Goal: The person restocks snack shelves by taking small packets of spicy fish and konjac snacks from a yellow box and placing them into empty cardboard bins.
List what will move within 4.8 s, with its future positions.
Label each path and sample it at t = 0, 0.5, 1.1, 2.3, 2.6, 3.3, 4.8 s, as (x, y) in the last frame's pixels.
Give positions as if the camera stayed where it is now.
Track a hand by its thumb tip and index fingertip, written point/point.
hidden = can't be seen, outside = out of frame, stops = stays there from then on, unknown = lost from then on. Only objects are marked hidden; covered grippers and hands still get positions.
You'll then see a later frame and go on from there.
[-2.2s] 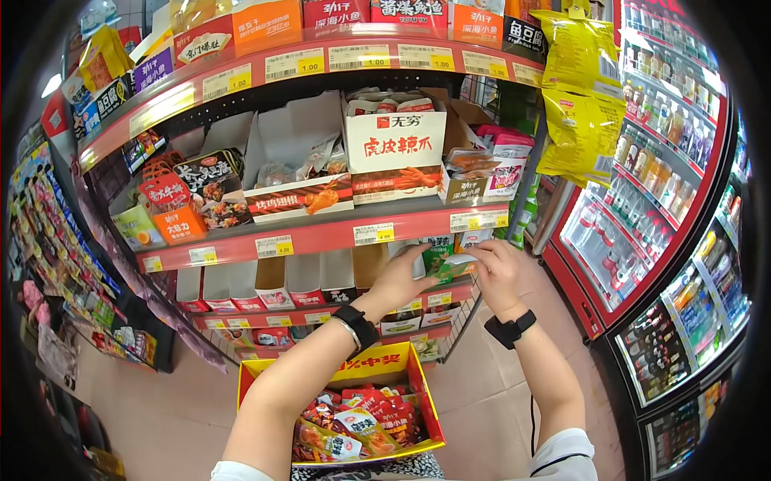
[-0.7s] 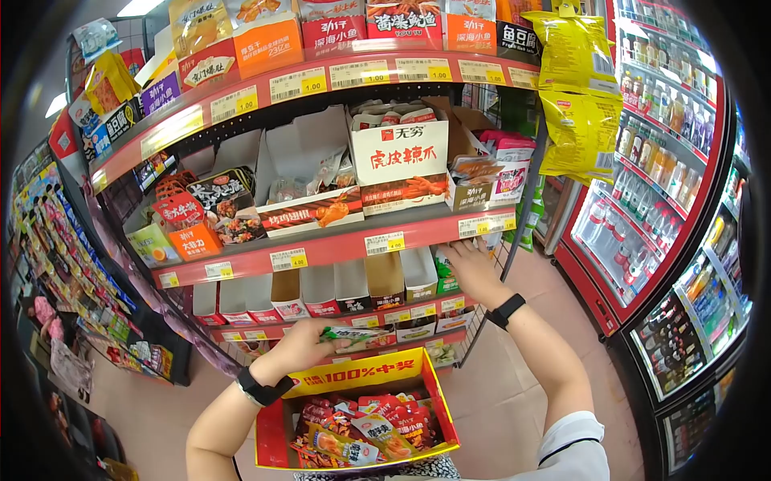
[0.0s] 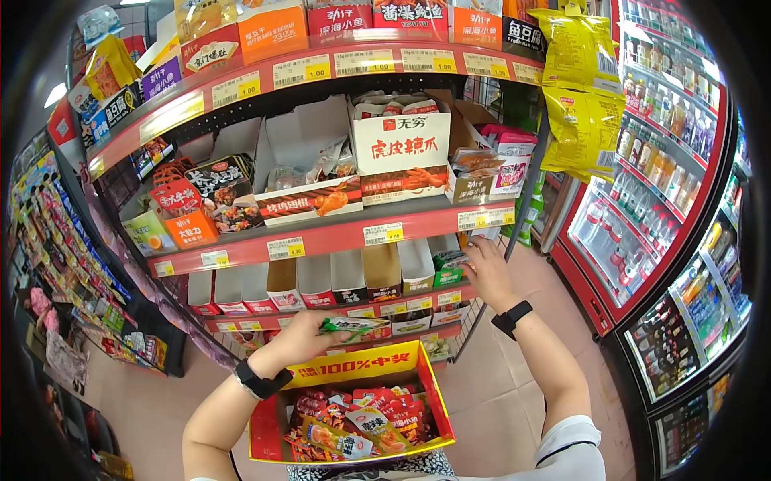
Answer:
green konjac snack packet: (351, 325) (351, 325) (326, 332) (346, 444) stops
green konjac snack packet: (449, 260) (447, 260) (444, 277) (399, 435) stops
left hand: (347, 335)/(349, 322) (347, 338)/(347, 328) (328, 345)/(325, 339) (337, 416)/(341, 390) (351, 387)/(357, 362) (393, 309)/(391, 288) (332, 400)/(343, 390)
right hand: (466, 266)/(467, 250) (460, 267)/(461, 257) (484, 262)/(486, 256) (414, 380)/(403, 366) (452, 303)/(450, 271) (475, 263)/(469, 256) (420, 382)/(408, 362)

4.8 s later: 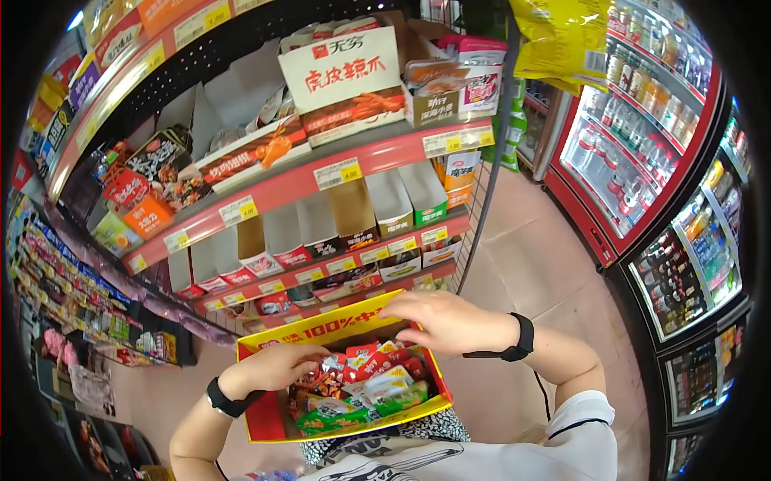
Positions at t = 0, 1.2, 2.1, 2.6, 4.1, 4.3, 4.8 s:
orange konjac snack packet: hidden hidden hidden (430, 175) (283, 332) (285, 348) (332, 347)
orange konjac snack packet: (460, 170) (460, 170) (455, 170) (469, 171) (390, 330) (362, 339) (384, 329)
left hand: (316, 368)/(327, 354) (432, 162)/(423, 151) (431, 158)/(427, 152) (387, 168)/(380, 157) (266, 309)/(268, 310) (284, 333)/(274, 337) (325, 349)/(320, 341)
right hand: (402, 340)/(386, 318) (478, 179)/(470, 154) (462, 184)/(458, 179) (470, 191)/(463, 185) (418, 314)/(405, 307) (387, 329)/(370, 322) (410, 326)/(400, 315)

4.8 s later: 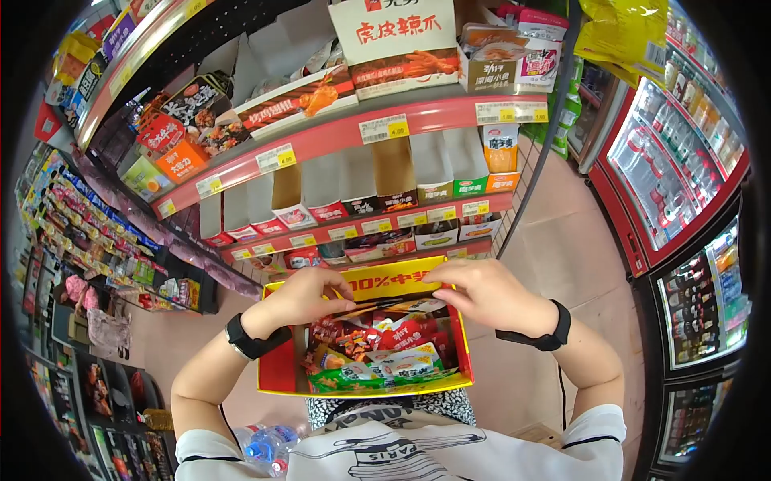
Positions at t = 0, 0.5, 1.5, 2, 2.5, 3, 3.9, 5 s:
orange konjac snack packets: hidden hidden hidden hidden hidden (461, 152) (295, 302) (331, 322)
orange konjac snack packets: (501, 148) (501, 148) (501, 148) (501, 148) (502, 158) (507, 151) (415, 279) (372, 341)
left hand: (348, 309)/(344, 300) (425, 240)/(425, 236) (470, 157)/(461, 130) (481, 132)/(476, 125) (501, 136)/(492, 129) (422, 130)/(426, 120) (263, 278)/(257, 288) (407, 246)/(408, 230)
right hand: (440, 297)/(431, 284) (507, 248)/(502, 236) (507, 142)/(506, 131) (516, 160)/(515, 150) (515, 160)/(513, 153) (516, 165)/(513, 164) (427, 253)/(449, 256) (500, 223)/(495, 199)

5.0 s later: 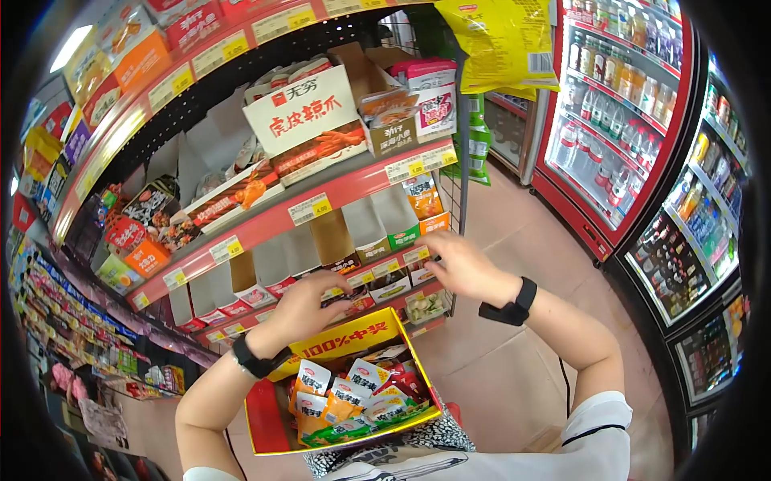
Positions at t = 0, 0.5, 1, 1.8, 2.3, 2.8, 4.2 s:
left hand: (349, 307)/(348, 293) (377, 225)/(376, 205) (385, 187)/(378, 177) (396, 183)/(395, 174) (395, 180)/(394, 173) (409, 180)/(396, 175) (336, 242)/(331, 244)
right hand: (430, 266)/(421, 246) (418, 188)/(413, 173) (422, 190)/(419, 174) (424, 195)/(423, 174) (436, 207)/(435, 197) (438, 208)/(437, 198) (457, 208)/(460, 204)

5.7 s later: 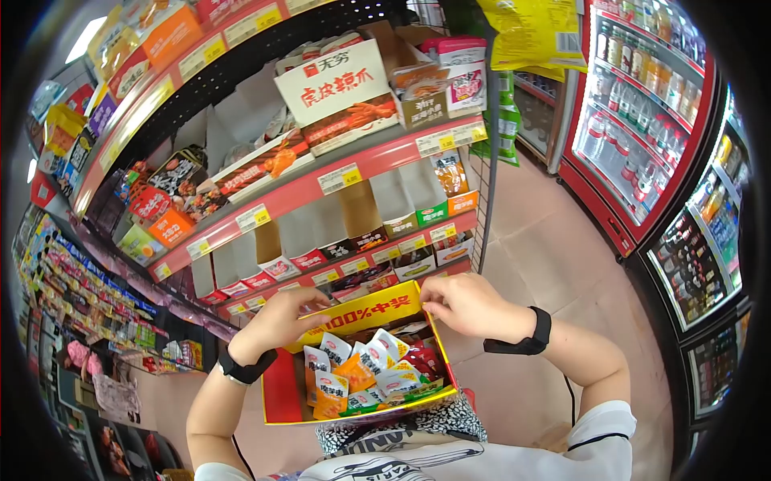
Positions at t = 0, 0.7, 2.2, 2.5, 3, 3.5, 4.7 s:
orange konjac snack packet: (451, 174) (451, 174) (451, 174) (450, 167) (449, 173) (454, 177) (443, 263)
left hand: (326, 321)/(327, 305) (426, 219)/(434, 186) (432, 150)/(421, 138) (437, 148)/(431, 142) (440, 148)/(435, 141) (446, 156)/(438, 152) (260, 284)/(255, 304)
right hand: (429, 306)/(429, 299) (469, 219)/(467, 195) (459, 191)/(458, 185) (461, 190)/(459, 183) (464, 192)/(460, 186) (467, 194)/(463, 190) (452, 241)/(463, 240)

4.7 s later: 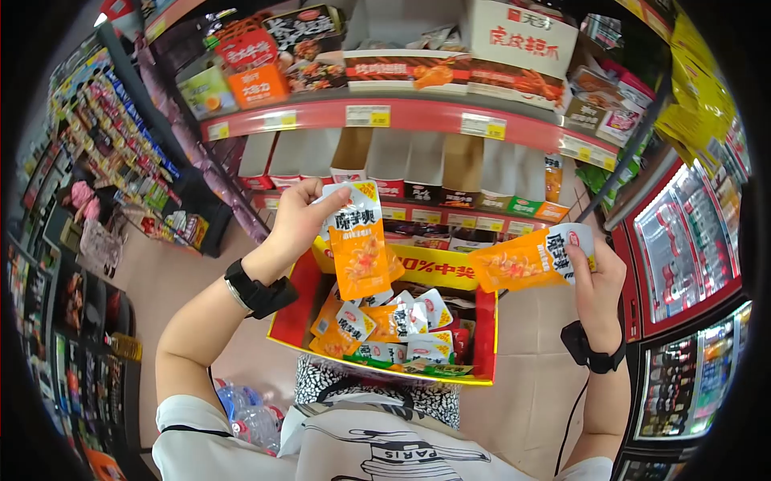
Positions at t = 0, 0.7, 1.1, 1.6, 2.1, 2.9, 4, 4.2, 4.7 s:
orange konjac snack packet: (358, 240) (342, 323) (342, 323) (342, 323) hidden hidden hidden hidden hidden
orange konjac snack packet: (532, 259) (437, 331) stops
left hand: (347, 189)/(328, 207) (337, 242)/(329, 225) (353, 182)/(355, 162) (503, 216)/(508, 200) (527, 227)/(547, 200) (521, 233)/(548, 203) (516, 231)/(547, 204) (522, 238)/(546, 204) (522, 241)/(546, 203)
right hand: (570, 245)/(576, 250) (475, 280)/(482, 277) (549, 263)/(553, 263) (568, 238)/(572, 219) (559, 227)/(556, 212) (539, 148)/(538, 141) (545, 156)/(545, 149) (553, 161)/(553, 153) (555, 168)/(554, 162)

